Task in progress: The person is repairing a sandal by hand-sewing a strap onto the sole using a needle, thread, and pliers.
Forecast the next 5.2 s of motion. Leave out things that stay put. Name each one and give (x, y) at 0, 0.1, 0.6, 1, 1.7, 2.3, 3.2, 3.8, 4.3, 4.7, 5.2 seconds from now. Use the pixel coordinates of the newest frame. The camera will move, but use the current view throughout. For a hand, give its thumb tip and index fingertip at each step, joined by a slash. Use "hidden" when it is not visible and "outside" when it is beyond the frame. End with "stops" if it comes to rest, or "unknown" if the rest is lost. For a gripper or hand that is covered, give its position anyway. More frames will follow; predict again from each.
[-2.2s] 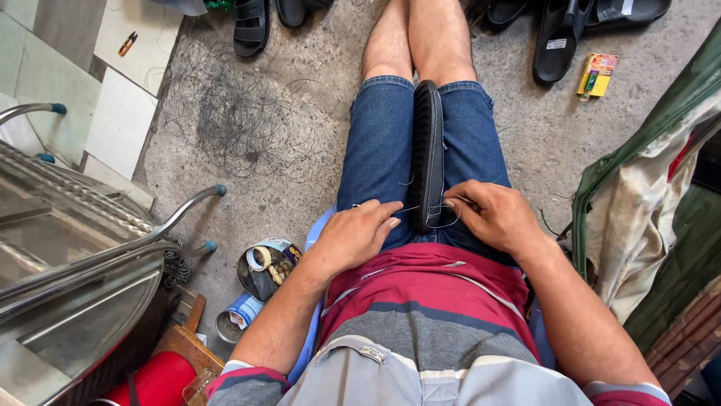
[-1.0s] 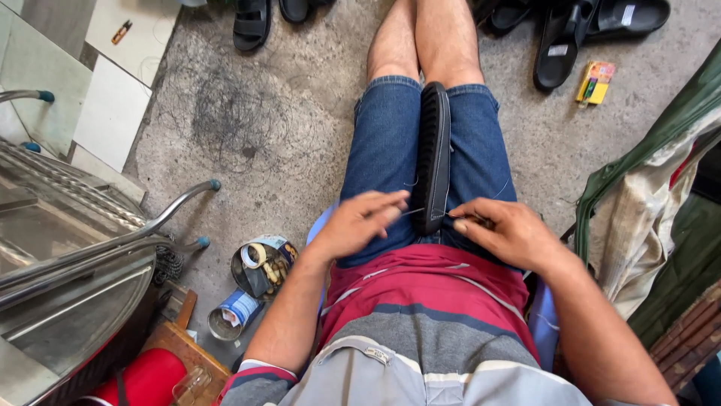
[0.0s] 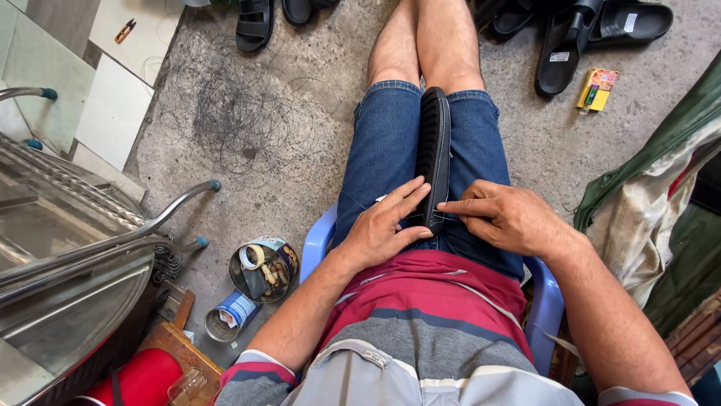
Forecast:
wooden-handled sewing awl: hidden hidden hidden hidden (457, 208) (450, 210) (483, 209) (506, 208) (473, 214) (457, 221) (462, 211)
thin sewing thread: (415, 217) (415, 217) (415, 217) hidden hidden (399, 225) (421, 212) (470, 211) (441, 214) (444, 218) (471, 207)
left hand: (429, 231)/(430, 184) (430, 232)/(431, 185) (431, 233)/(432, 185) (434, 233)/(434, 180) (441, 234)/(440, 177) (369, 242)/(374, 238) (413, 218)/(429, 191) (448, 226)/(452, 188) (432, 211)/(436, 205) (429, 233)/(433, 228) (410, 229)/(425, 209)
right hand: (464, 218)/(441, 207) (467, 219)/(443, 207) (468, 219)/(441, 209) (465, 223)/(443, 210) (450, 214)/(441, 205) (450, 217)/(437, 201) (453, 224)/(442, 187) (514, 222)/(499, 172) (450, 216)/(452, 173) (452, 232)/(453, 206) (593, 169)/(598, 151)

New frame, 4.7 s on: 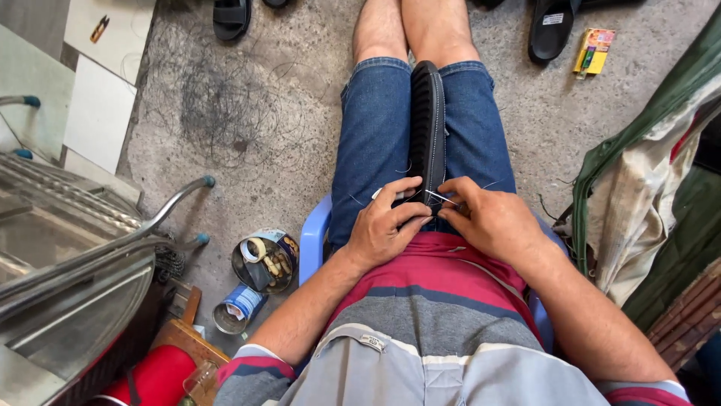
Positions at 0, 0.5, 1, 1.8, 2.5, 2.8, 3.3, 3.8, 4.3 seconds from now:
wooden-handled sewing awl: (453, 202) (459, 192) (467, 181) (462, 183) hidden hidden hidden hidden hidden
thin sewing thread: (439, 200) (467, 186) (438, 184) (407, 199) (385, 190) (409, 192) (409, 192) hidden hidden
left hand: (425, 216)/(429, 211) (405, 214)/(419, 192) (399, 229)/(405, 231) (409, 213)/(408, 181) (319, 158)/(324, 168) (412, 205)/(415, 169) (422, 206)/(421, 156) (420, 208)/(420, 154) (426, 206)/(425, 147)
right hand: (448, 213)/(448, 187) (591, 138)/(595, 119) (437, 181)/(436, 173) (439, 179)/(437, 172) (480, 203)/(461, 183) (457, 201)/(440, 189) (458, 195)/(436, 185) (460, 198)/(437, 186) (446, 191)/(436, 185)

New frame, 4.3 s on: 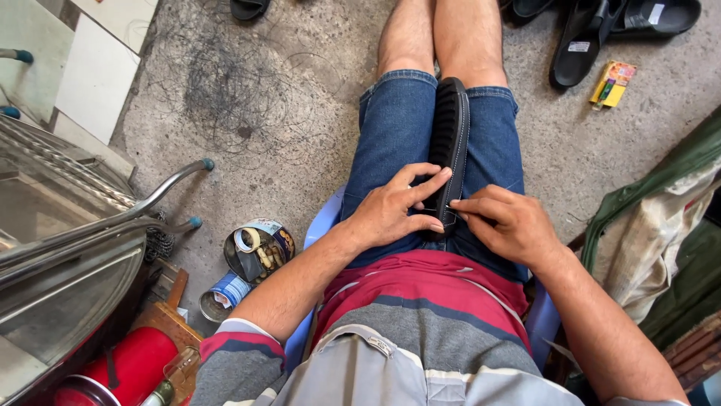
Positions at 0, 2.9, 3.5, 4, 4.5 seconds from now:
black sandal with white stitching: (447, 156) (446, 178) stops
wooden-handled sewing awl: hidden (503, 265) (503, 265) (503, 239) hidden
right hand: (463, 215)/(454, 208) (472, 70)/(472, 57) (410, 265)/(411, 254) (478, 249)/(475, 231) (462, 230)/(457, 212)

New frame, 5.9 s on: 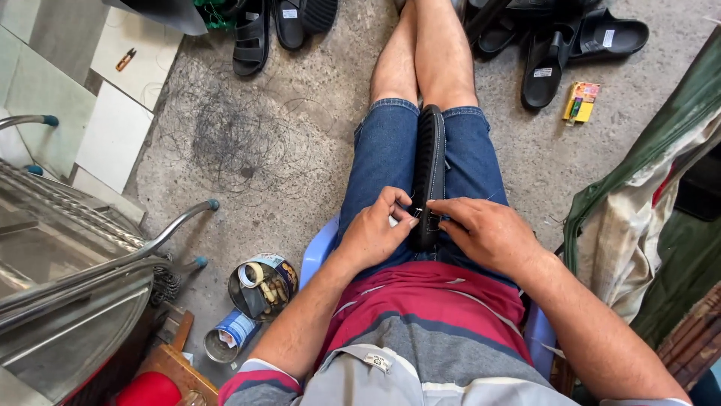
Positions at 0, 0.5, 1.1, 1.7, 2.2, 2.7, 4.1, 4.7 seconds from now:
wooden-handled sewing awl: hidden hidden (486, 225) (450, 223) (450, 225) hidden (457, 206) (458, 209)
thin sewing thread: (415, 215) (445, 208) (449, 217) (433, 220) (433, 224) (440, 245) (433, 214) (410, 211)
left hand: (411, 225)/(407, 206) (408, 217)/(438, 194) (437, 214)/(440, 205) (426, 233)/(428, 227) (425, 232)/(429, 225) (412, 227)/(414, 218) (408, 221)/(417, 210) (382, 207)/(383, 193)
right hand: (444, 226)/(430, 207) (486, 227)/(455, 196) (483, 229)/(463, 199) (443, 225)/(438, 213) (440, 224)/(440, 214) (659, 194)/(653, 183) (437, 204)/(437, 196) (474, 221)/(450, 203)

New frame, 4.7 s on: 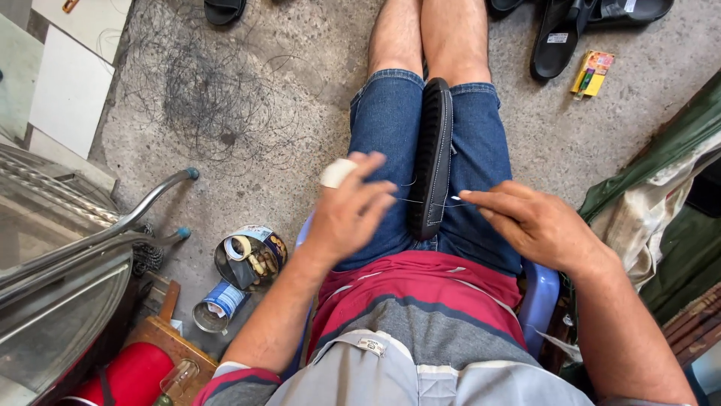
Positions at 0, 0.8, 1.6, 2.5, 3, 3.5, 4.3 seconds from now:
wooden-handled sewing awl: (469, 201) hidden (448, 201) (454, 202) (479, 199) (506, 195) (467, 209)
thin sewing thread: (417, 202) (413, 187) hidden (423, 201) (460, 198) (480, 198) (446, 214)
left hand: (387, 197)/(388, 181) (432, 227)/(429, 204) (434, 228)/(434, 205) (419, 211)/(415, 189) (421, 205)/(452, 177) (465, 213)/(465, 188) (435, 222)/(439, 217)
right hand: (486, 216)/(461, 195) (469, 215)/(444, 200) (447, 204)/(438, 190) (455, 207)/(442, 183) (503, 212)/(476, 173) (510, 212)/(494, 182) (458, 214)/(461, 205)

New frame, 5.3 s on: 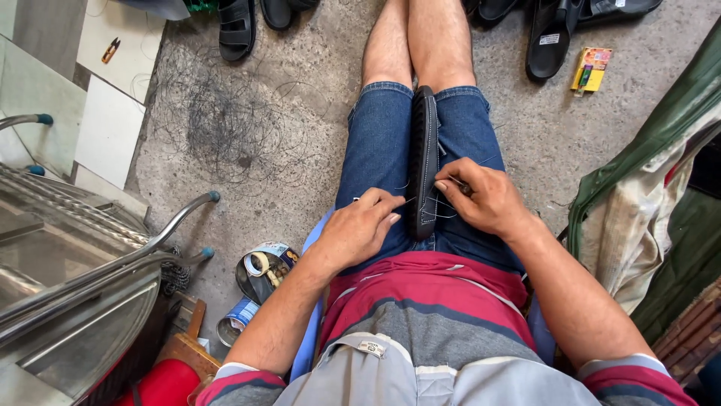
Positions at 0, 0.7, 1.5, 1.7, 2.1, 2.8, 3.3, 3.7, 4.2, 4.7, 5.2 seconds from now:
black sandal with white stitching: (422, 161) (424, 162) (420, 168) (422, 158) (425, 182) (420, 202) (422, 202) (418, 201) (413, 200) (409, 185) (426, 207)
wooden-handled sewing awl: (461, 186) (459, 188) (450, 200) (447, 211) (450, 234) (446, 249) (448, 252) (444, 248) (443, 254) (441, 263) (457, 273)
thin sewing thread: (434, 208) (416, 200) hidden hidden hidden hidden hidden hidden hidden hidden hidden
left hand: (395, 217)/(403, 205) (417, 221)/(412, 179) (430, 219)/(419, 174) (419, 225)/(411, 181) (417, 245)/(407, 200) (413, 264)/(405, 215) (412, 266)/(408, 219) (410, 263)/(406, 216) (407, 262)/(402, 214) (394, 262)/(390, 215) (421, 270)/(416, 221)
right hand: (439, 182)/(439, 175) (439, 180)/(434, 173) (435, 203)/(441, 159) (430, 211)/(441, 165) (429, 234)/(437, 193) (425, 249)/(434, 210) (427, 252)/(437, 212) (425, 246)/(434, 206) (421, 251)/(433, 208) (411, 257)/(431, 204) (433, 267)/(445, 220)

